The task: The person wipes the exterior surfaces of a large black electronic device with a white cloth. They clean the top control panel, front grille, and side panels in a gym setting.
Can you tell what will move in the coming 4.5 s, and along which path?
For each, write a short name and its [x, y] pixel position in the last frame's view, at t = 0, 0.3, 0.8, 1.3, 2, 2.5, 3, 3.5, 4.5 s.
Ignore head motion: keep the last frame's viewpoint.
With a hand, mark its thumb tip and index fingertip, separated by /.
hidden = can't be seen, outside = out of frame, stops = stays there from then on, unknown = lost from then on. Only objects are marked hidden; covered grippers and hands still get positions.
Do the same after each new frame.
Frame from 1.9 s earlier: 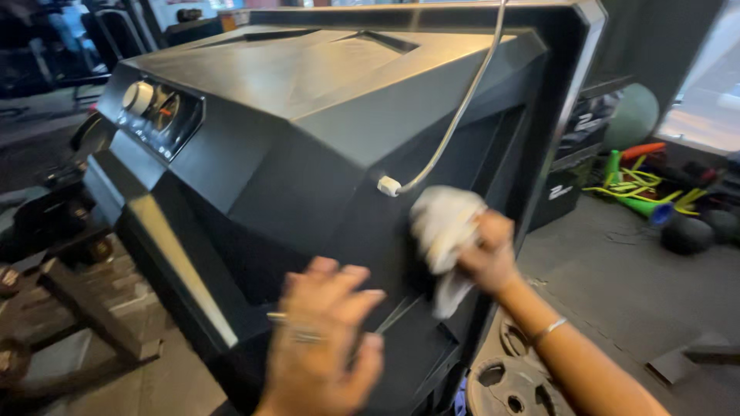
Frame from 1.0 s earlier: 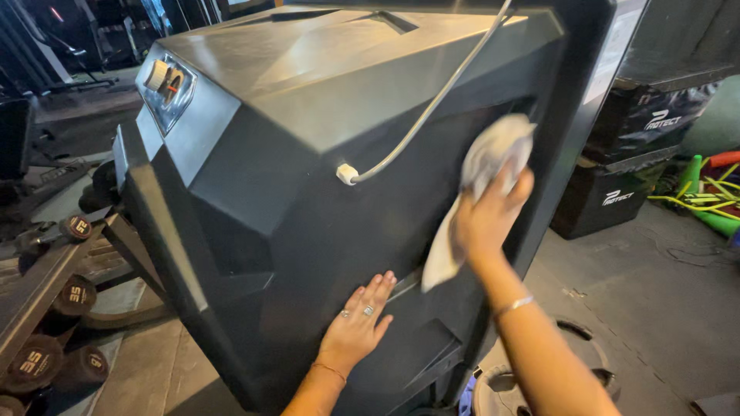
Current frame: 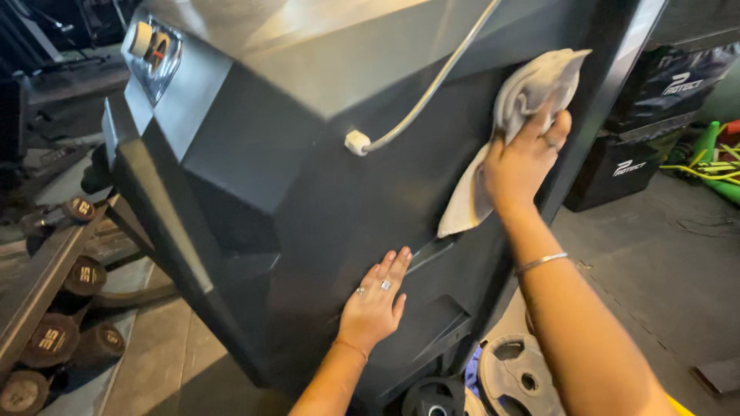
white cloth: [523, 110] [460, 221] [533, 107] [452, 239] [535, 87] [487, 277] [429, 218] [200, 138] [158, 127]
left hand: [404, 293]/[406, 256] [403, 295]/[408, 258] [405, 297]/[411, 257] [419, 309]/[415, 273] [424, 310]/[436, 273] [429, 301]/[440, 263] [427, 261]/[421, 218] [201, 124]/[165, 99] [59, 78]/[46, 28]
right hand: [496, 141]/[556, 102] [442, 243]/[477, 216] [518, 125]/[575, 83] [423, 265]/[457, 240] [508, 119]/[553, 97] [467, 269]/[487, 266] [403, 254]/[423, 224] [207, 207]/[184, 122] [116, 138]/[91, 46]

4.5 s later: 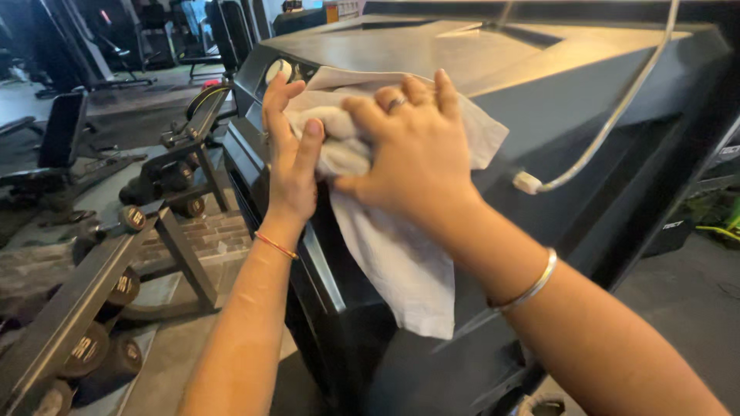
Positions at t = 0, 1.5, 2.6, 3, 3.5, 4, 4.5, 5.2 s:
white cloth: [376, 173] [311, 200] [289, 231] [241, 146] [222, 129] [213, 123] [259, 153] [279, 173]
left hand: [315, 126]/[294, 82] [277, 280]/[274, 243] [230, 141]/[235, 125] [205, 128]/[213, 107] [206, 125]/[214, 118] [202, 114]/[207, 96] [222, 119]/[228, 105] [213, 126]/[223, 113]
right hand: [340, 180]/[351, 102] [309, 243]/[313, 190] [266, 263]/[306, 220] [229, 182]/[250, 124] [214, 163]/[219, 124] [206, 149]/[217, 106] [245, 192]/[266, 144] [263, 204]/[287, 167]

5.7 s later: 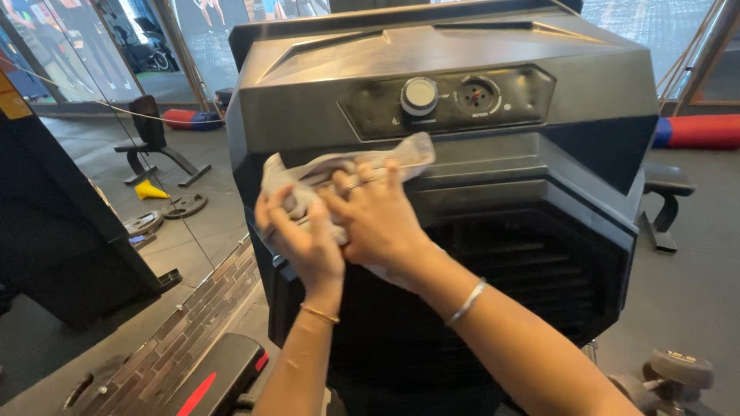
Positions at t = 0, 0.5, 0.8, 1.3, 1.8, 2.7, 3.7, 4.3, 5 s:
white cloth: [330, 191] [396, 186] [477, 166] [571, 179] [622, 202] [541, 170] [433, 184] [528, 170] [617, 211]
left hand: [319, 202]/[291, 186] [393, 190]/[359, 160] [459, 180]/[425, 144] [450, 187]/[431, 166] [451, 188]/[429, 161] [474, 285]/[437, 227] [426, 184]/[367, 153] [440, 176]/[417, 157] [435, 181]/[420, 164]
right hand: [340, 240]/[326, 185] [392, 196]/[393, 150] [478, 195]/[490, 138] [551, 218]/[576, 181] [591, 227]/[622, 194] [532, 209]/[547, 163] [418, 224]/[424, 153] [508, 219]/[537, 152] [584, 240]/[619, 200]

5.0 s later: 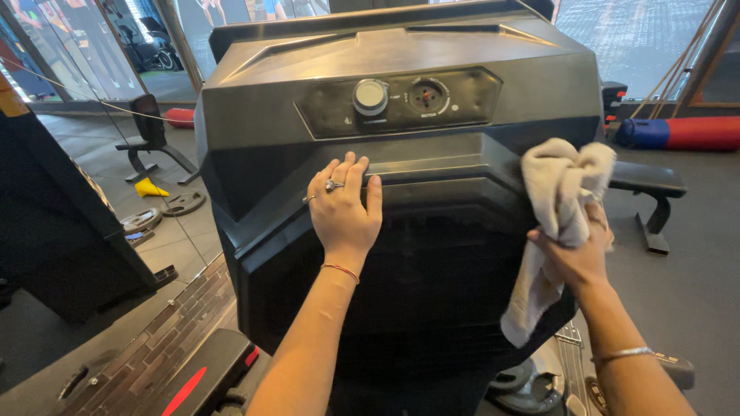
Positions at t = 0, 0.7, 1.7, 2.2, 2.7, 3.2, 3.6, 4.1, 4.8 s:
white cloth: [561, 208] [348, 176] [364, 177] [471, 162] [592, 232] [460, 162] [348, 176] [430, 136] [560, 159]
left hand: [375, 177]/[363, 161] [327, 167]/[282, 143] [333, 169]/[303, 133] [388, 159]/[374, 155] [389, 165]/[377, 159] [366, 162]/[363, 151] [295, 163]/[274, 147] [365, 150]/[333, 124] [369, 163]/[339, 122]
right hand: [529, 235]/[564, 197] [343, 213]/[324, 163] [351, 208]/[352, 144] [460, 198]/[482, 151] [551, 251]/[576, 231] [444, 188]/[456, 152] [331, 199]/[322, 155] [432, 140]/[438, 109] [531, 170]/[575, 137]

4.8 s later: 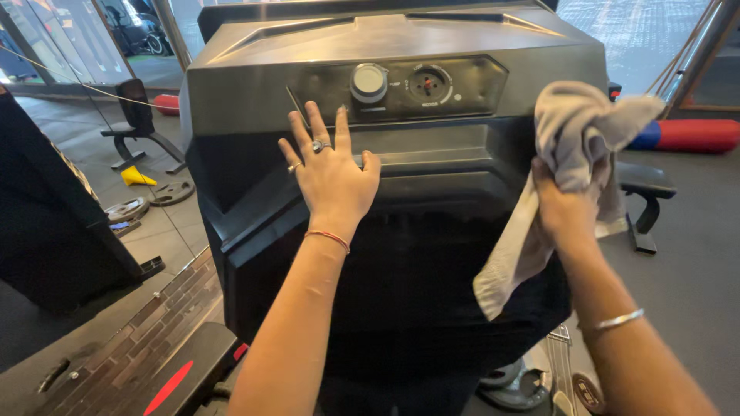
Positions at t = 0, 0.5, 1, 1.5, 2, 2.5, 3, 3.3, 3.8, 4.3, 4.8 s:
white cloth: [567, 156] [510, 48] [283, 30] [229, 191] [427, 142] [547, 152] [542, 170] [428, 140] [473, 149] [607, 240] [485, 150]
left hand: [368, 154]/[337, 108] [326, 97]/[289, 52] [294, 97]/[240, 45] [341, 92]/[301, 42] [401, 131]/[375, 103] [411, 158]/[400, 138] [406, 164]/[399, 145] [401, 166]/[377, 144] [385, 168]/[370, 151] [383, 171]/[370, 153] [374, 163]/[372, 155]
right hand: [535, 166]/[583, 133] [458, 22]/outside [268, 52]/[268, 41] [269, 166]/[261, 115] [403, 188]/[398, 137] [535, 200]/[556, 167] [515, 210]/[540, 159] [410, 181]/[421, 138] [451, 182]/[484, 149] [565, 252]/[601, 237] [457, 196]/[484, 159]

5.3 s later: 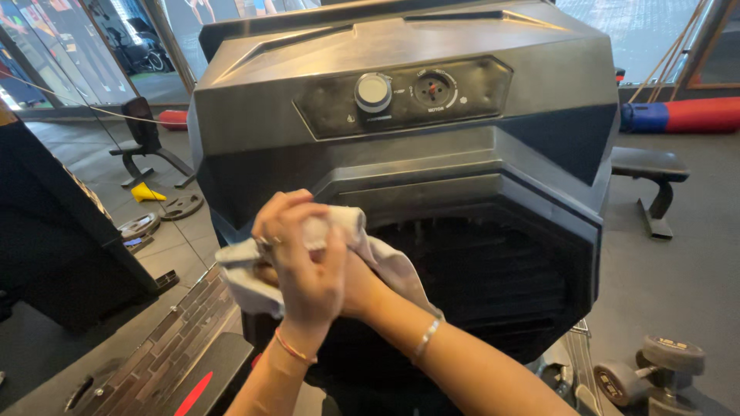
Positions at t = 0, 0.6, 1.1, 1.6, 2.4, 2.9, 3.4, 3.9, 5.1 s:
white cloth: [335, 243] [519, 269] [512, 283] [458, 310] [401, 331] [521, 320] [435, 330] [554, 319] [435, 332]
left hand: [337, 231]/[324, 216] [391, 263]/[382, 244] [391, 257]/[380, 243] [387, 255]/[376, 242] [385, 257]/[374, 240] [384, 285]/[387, 271] [387, 317]/[387, 297] [391, 308]/[385, 301] [393, 310]/[386, 304]
right hand: [290, 276]/[280, 245] [527, 287]/[525, 252] [518, 309]/[505, 255] [466, 323]/[455, 292] [367, 346]/[365, 339] [526, 340]/[519, 297] [450, 350]/[435, 302] [546, 331]/[547, 290] [442, 344]/[438, 302]

